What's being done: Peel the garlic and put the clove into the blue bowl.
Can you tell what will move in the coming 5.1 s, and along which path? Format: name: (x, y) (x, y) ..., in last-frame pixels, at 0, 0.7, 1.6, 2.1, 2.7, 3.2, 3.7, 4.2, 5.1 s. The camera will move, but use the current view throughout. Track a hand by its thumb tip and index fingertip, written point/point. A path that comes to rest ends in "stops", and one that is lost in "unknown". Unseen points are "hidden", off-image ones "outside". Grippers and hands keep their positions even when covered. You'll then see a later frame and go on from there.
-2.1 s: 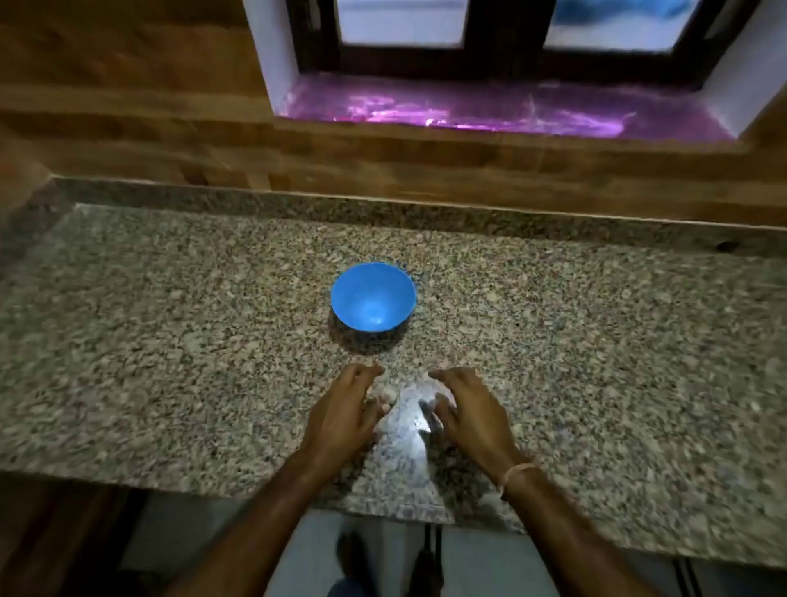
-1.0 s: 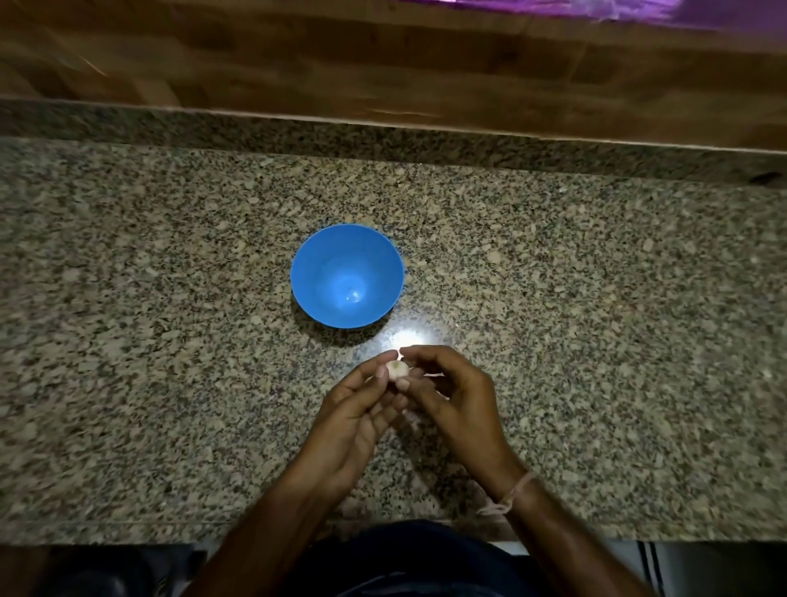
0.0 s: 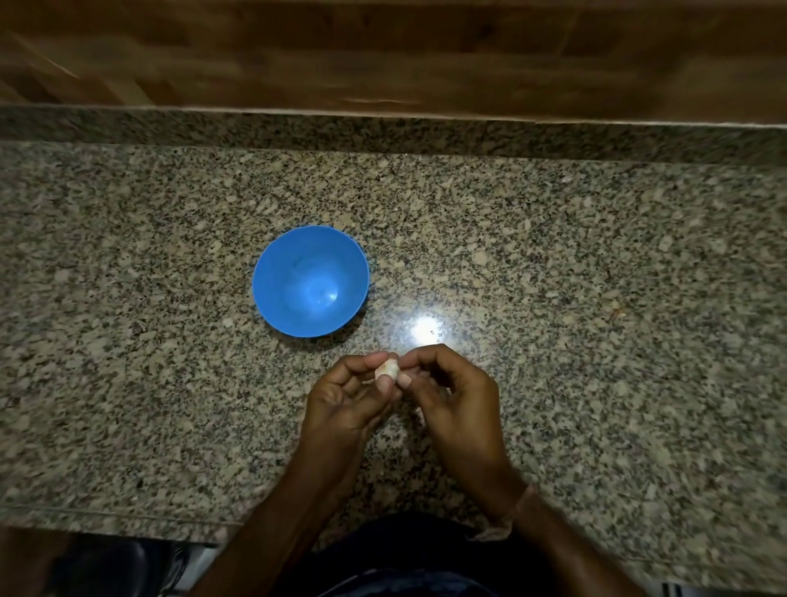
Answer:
small garlic bulb: (387, 369) (393, 373) (390, 384) (379, 394) (366, 381) (358, 372) stops
garlic clove: hidden hidden hidden hidden hidden hidden hidden (391, 440) (369, 442)
left hand: (390, 374)/(387, 359) (389, 379)/(392, 364) (396, 397)/(394, 372) (385, 405)/(385, 387) (368, 392)/(374, 379) (363, 441)/(345, 413) (364, 441)/(351, 415) (364, 440)/(352, 414) (363, 436)/(365, 450)
right hand: (402, 376)/(402, 367) (402, 384)/(407, 378) (399, 398)/(399, 404) (393, 404)/(391, 409) (411, 434)/(402, 439) (415, 451)/(396, 448) (406, 432)/(398, 427) (404, 441)/(397, 444) (370, 434)/(371, 458)

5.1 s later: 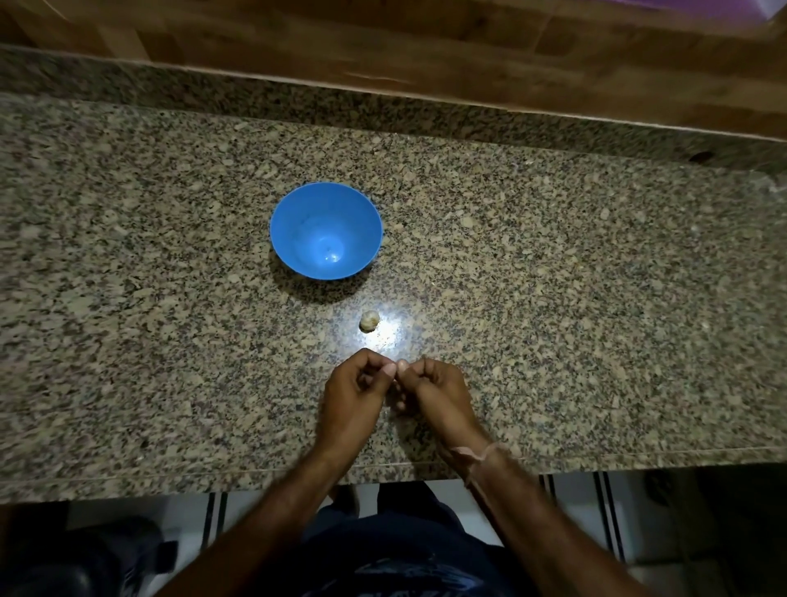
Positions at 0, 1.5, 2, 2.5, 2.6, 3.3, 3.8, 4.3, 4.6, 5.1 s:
left hand: (391, 364)/(394, 374) (387, 356)/(385, 375) (384, 354)/(384, 372) (381, 351)/(383, 366) (383, 351)/(384, 365) (373, 350)/(374, 365) (390, 361)/(396, 361) (395, 364)/(399, 366) (389, 369)/(398, 373) (395, 362)/(404, 367)
right hand: (396, 361)/(398, 384) (392, 357)/(396, 379) (392, 352)/(395, 375) (394, 348)/(391, 372) (395, 349)/(388, 371) (400, 366)/(394, 359) (402, 366)/(400, 361) (404, 368)/(399, 370) (402, 369)/(399, 364) (405, 365)/(401, 356)

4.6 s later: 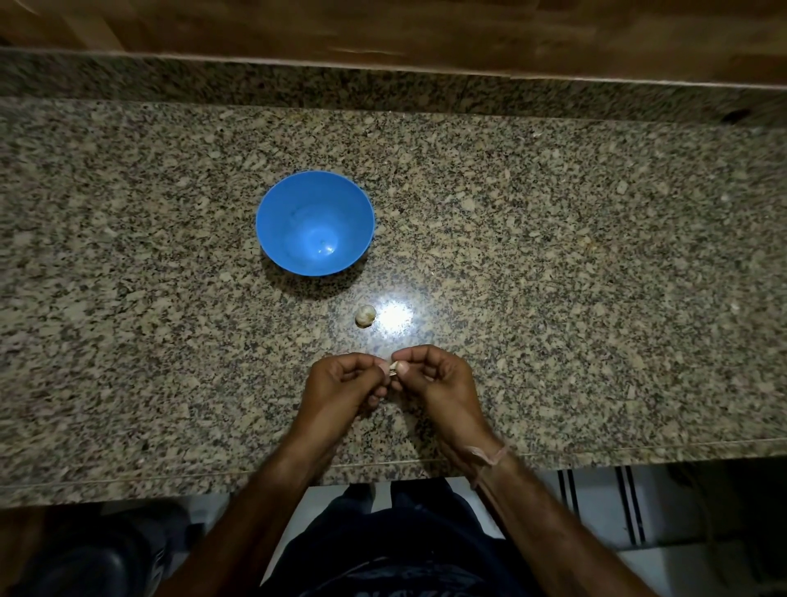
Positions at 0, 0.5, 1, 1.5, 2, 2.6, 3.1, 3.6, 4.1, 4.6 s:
left hand: (384, 368)/(393, 372) (389, 361)/(398, 366) (387, 365)/(398, 367) (386, 367)/(398, 369) (380, 363)/(393, 371) (379, 365)/(393, 371) (380, 366)/(395, 371) (387, 366)/(396, 373) (391, 354)/(389, 376) (394, 362)/(396, 390)
right hand: (398, 367)/(394, 362) (400, 364)/(395, 354) (399, 366)/(398, 356) (401, 367)/(397, 358) (396, 367)/(392, 356) (394, 367)/(389, 358) (400, 364)/(392, 357) (402, 364)/(393, 359) (399, 359)/(396, 369) (399, 355)/(405, 380)

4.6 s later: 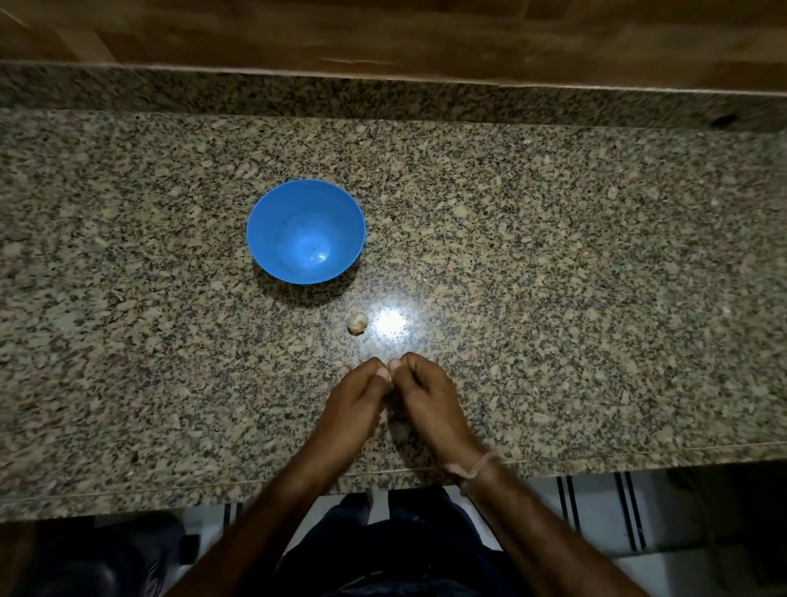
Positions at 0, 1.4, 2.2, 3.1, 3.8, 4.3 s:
left hand: (386, 370)/(388, 399) (378, 362)/(379, 385) (370, 348)/(367, 380) (375, 358)/(371, 385) (377, 371)/(382, 373) (375, 367)/(384, 378)
right hand: (390, 363)/(396, 389) (389, 370)/(385, 375) (383, 366)/(379, 367) (385, 369)/(394, 379) stops

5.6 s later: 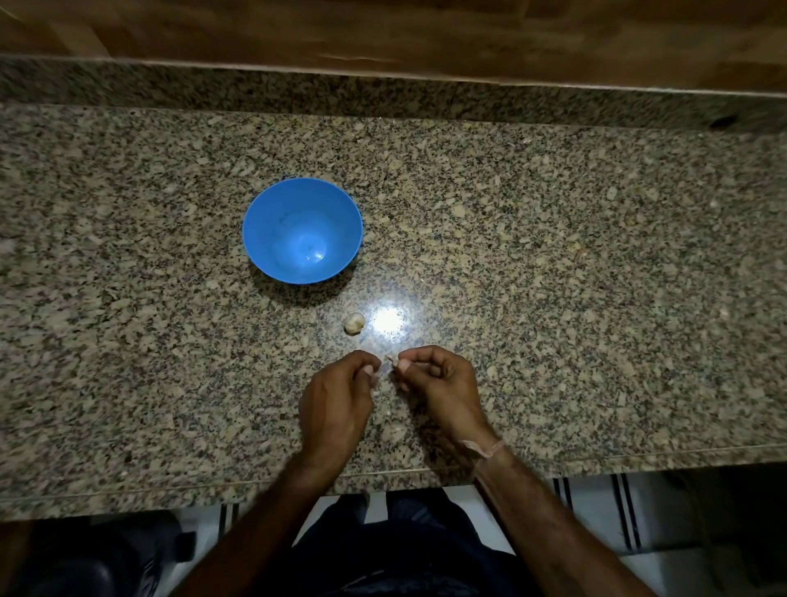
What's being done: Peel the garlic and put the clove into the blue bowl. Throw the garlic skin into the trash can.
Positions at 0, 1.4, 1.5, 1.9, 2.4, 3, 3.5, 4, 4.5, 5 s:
garlic skin: (392, 362) (389, 357) (389, 357) (381, 377) (362, 394) outside outside outside hidden hidden
left hand: (367, 367)/(379, 361) (379, 389)/(375, 394) (376, 390)/(375, 396) (347, 386)/(351, 400) (329, 415)/(330, 426) outside outside outside outside outside
right hand: (402, 365)/(401, 361) (412, 373)/(407, 347) (402, 371)/(401, 342) (384, 375)/(384, 381) (364, 399)/(361, 401) outside outside outside outside outside

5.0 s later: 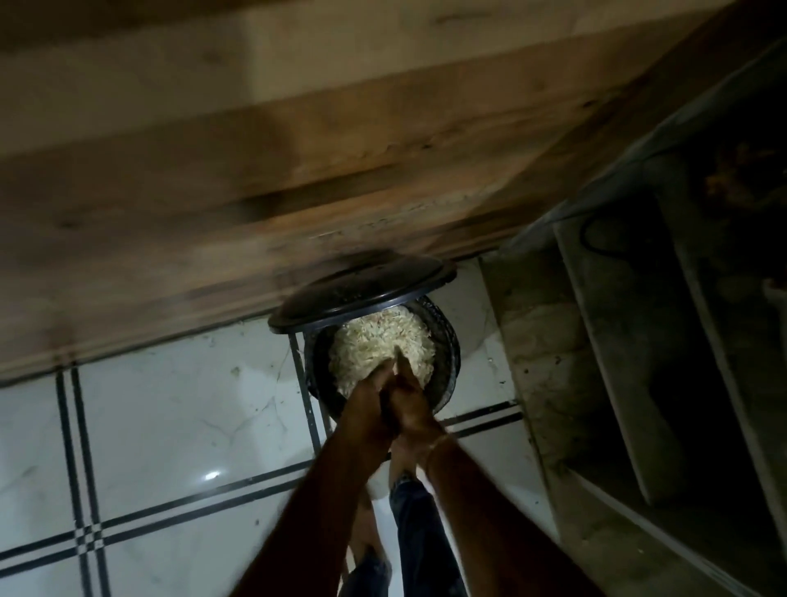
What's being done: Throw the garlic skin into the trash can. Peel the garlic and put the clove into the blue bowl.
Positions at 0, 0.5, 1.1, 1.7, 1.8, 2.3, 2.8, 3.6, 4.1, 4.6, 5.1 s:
left hand: (394, 368)/(401, 364) outside/(586, 595) unknown
right hand: (384, 369)/(378, 376) outside unknown

